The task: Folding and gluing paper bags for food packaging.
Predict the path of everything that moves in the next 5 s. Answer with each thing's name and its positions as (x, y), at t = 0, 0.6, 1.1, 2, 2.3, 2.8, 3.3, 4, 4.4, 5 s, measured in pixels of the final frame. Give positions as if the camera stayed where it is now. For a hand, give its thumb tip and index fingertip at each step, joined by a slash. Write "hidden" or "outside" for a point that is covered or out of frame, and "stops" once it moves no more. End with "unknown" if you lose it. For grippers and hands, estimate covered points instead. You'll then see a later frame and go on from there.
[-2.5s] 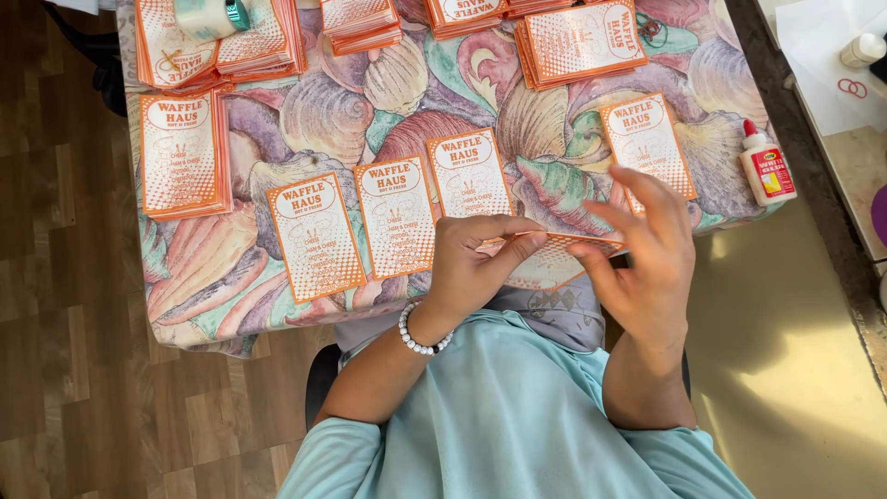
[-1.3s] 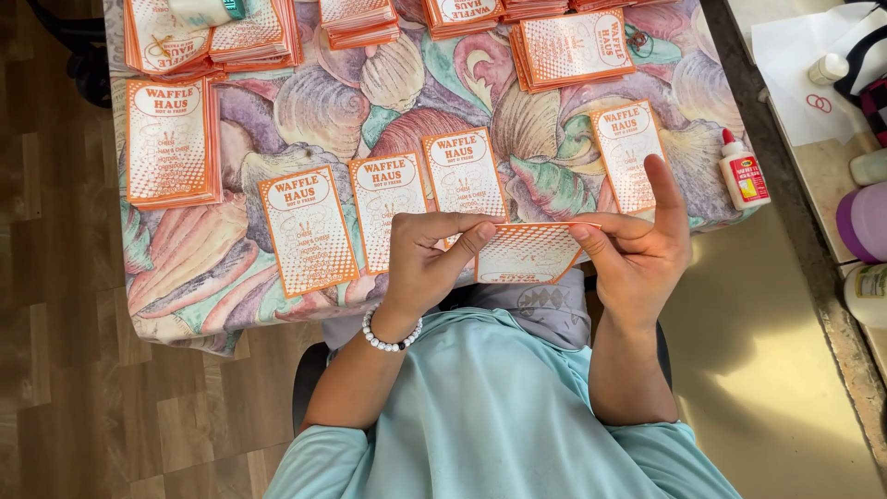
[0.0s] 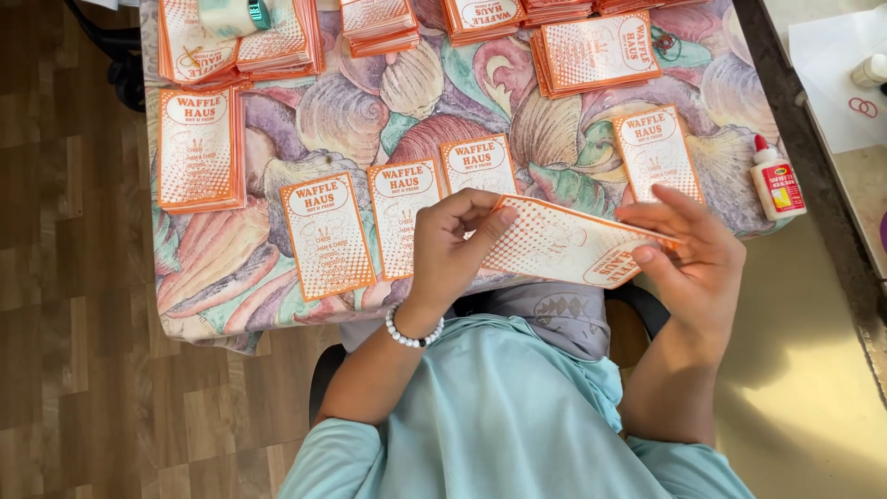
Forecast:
orange and white Waffle Haus paper bag: (571, 244) (586, 251) (586, 251) (581, 256) (571, 242) (541, 255) (560, 255) (568, 258) (520, 226) (483, 219)
left hand: (513, 212)/(507, 216) (517, 214)/(518, 209) (511, 215)/(511, 213) (493, 225)/(490, 219) (507, 228)/(508, 224) (480, 216)/(484, 215) (477, 225)/(472, 222) (474, 231)/(471, 228) (451, 215)/(447, 214) (432, 216)/(441, 211)
right hand: (637, 246)/(662, 187) (653, 228)/(701, 193) (652, 230)/(707, 201) (683, 238)/(740, 205) (669, 237)/(750, 175) (596, 214)/(600, 218) (632, 225)/(680, 187) (673, 221)/(730, 190) (796, 201)/(797, 199) (628, 203)/(612, 207)

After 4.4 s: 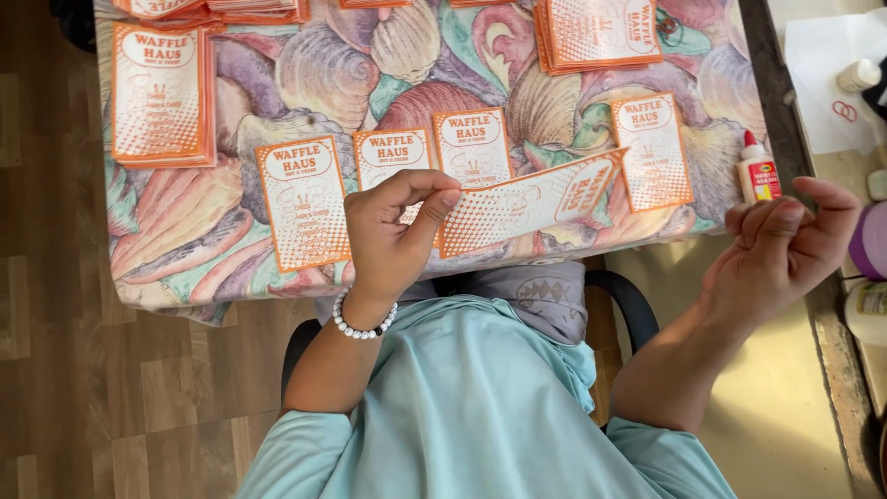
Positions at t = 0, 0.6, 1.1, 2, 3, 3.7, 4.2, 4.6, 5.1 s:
orange and white Waffle Haus paper bag: (527, 205) (492, 194) (478, 219) (474, 206) (465, 204) (603, 204) (623, 193) (741, 102) (664, 143)
orange and white Waffle Haus paper bag: (474, 158) (474, 158) (474, 158) (474, 158) (474, 158) (474, 158) (474, 158) (481, 159) (496, 158)
left hand: (455, 188)/(449, 187) (436, 188)/(445, 183) (434, 194)/(445, 193) (398, 171)/(402, 169) (395, 159)/(400, 163) (555, 214)/(557, 209) (561, 200)/(564, 192) (497, 230)/(498, 199) (516, 214)/(528, 208)
right hand: (798, 198)/(798, 196) (642, 187)/(620, 191) (495, 187)/(505, 191) (550, 166)/(559, 169) (544, 161)/(547, 166) (678, 233)/(656, 273) (630, 233)/(655, 227) (744, 158)/(744, 144) (736, 187)/(792, 163)

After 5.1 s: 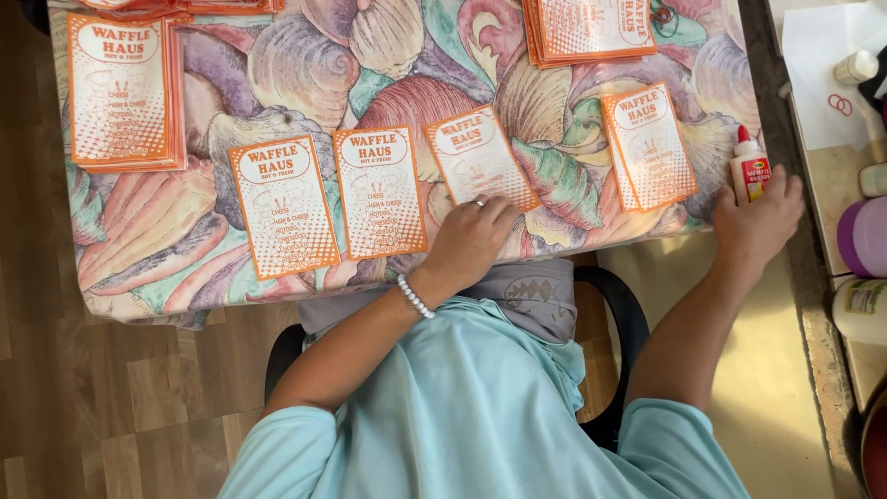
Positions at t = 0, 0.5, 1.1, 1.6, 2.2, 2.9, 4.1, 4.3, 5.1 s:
orange and white Waffle Haus paper bag: (480, 164) (536, 169) (512, 164) stops
white glue bottle with red tip: (751, 172) (775, 188) (578, 168) (627, 165) (511, 224) (494, 223) (561, 207) (576, 203) (637, 195)
left hand: (502, 220)/(513, 214) (541, 209)/(544, 198) (470, 242)/(458, 245) (458, 246)/(468, 220) (446, 259)/(462, 238) (449, 258)/(465, 244) (442, 258)/(457, 246) stops
right hand: (725, 190)/(782, 167) (757, 194)/(770, 180) (577, 172)/(578, 164) (608, 173)/(647, 159) (516, 222)/(542, 213) (509, 219)/(533, 212) (585, 194)/(607, 194) (602, 190)/(621, 199) (662, 180)/(691, 180)

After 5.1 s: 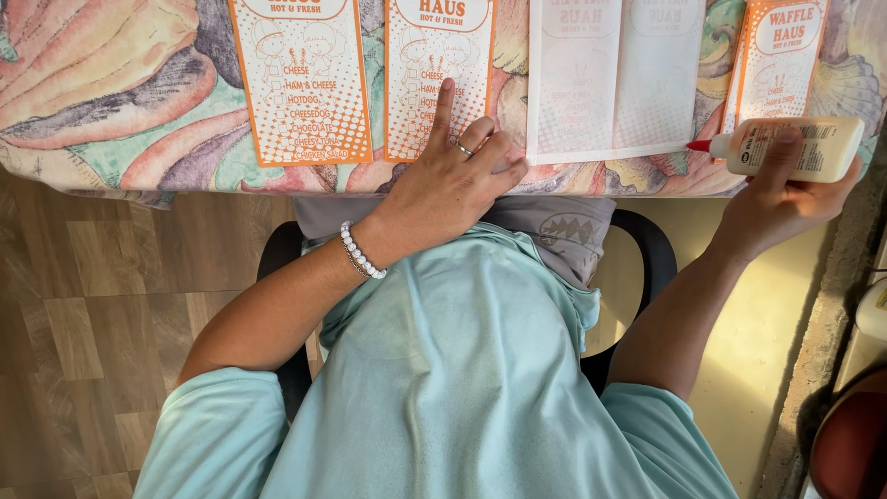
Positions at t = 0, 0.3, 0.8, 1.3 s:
white glue bottle with red tip: (790, 148) (803, 157) (622, 134) (621, 82)
right hand: (796, 130)/(828, 138) (824, 148)/(882, 173) (615, 126)/(647, 119) (614, 70)/(641, 69)

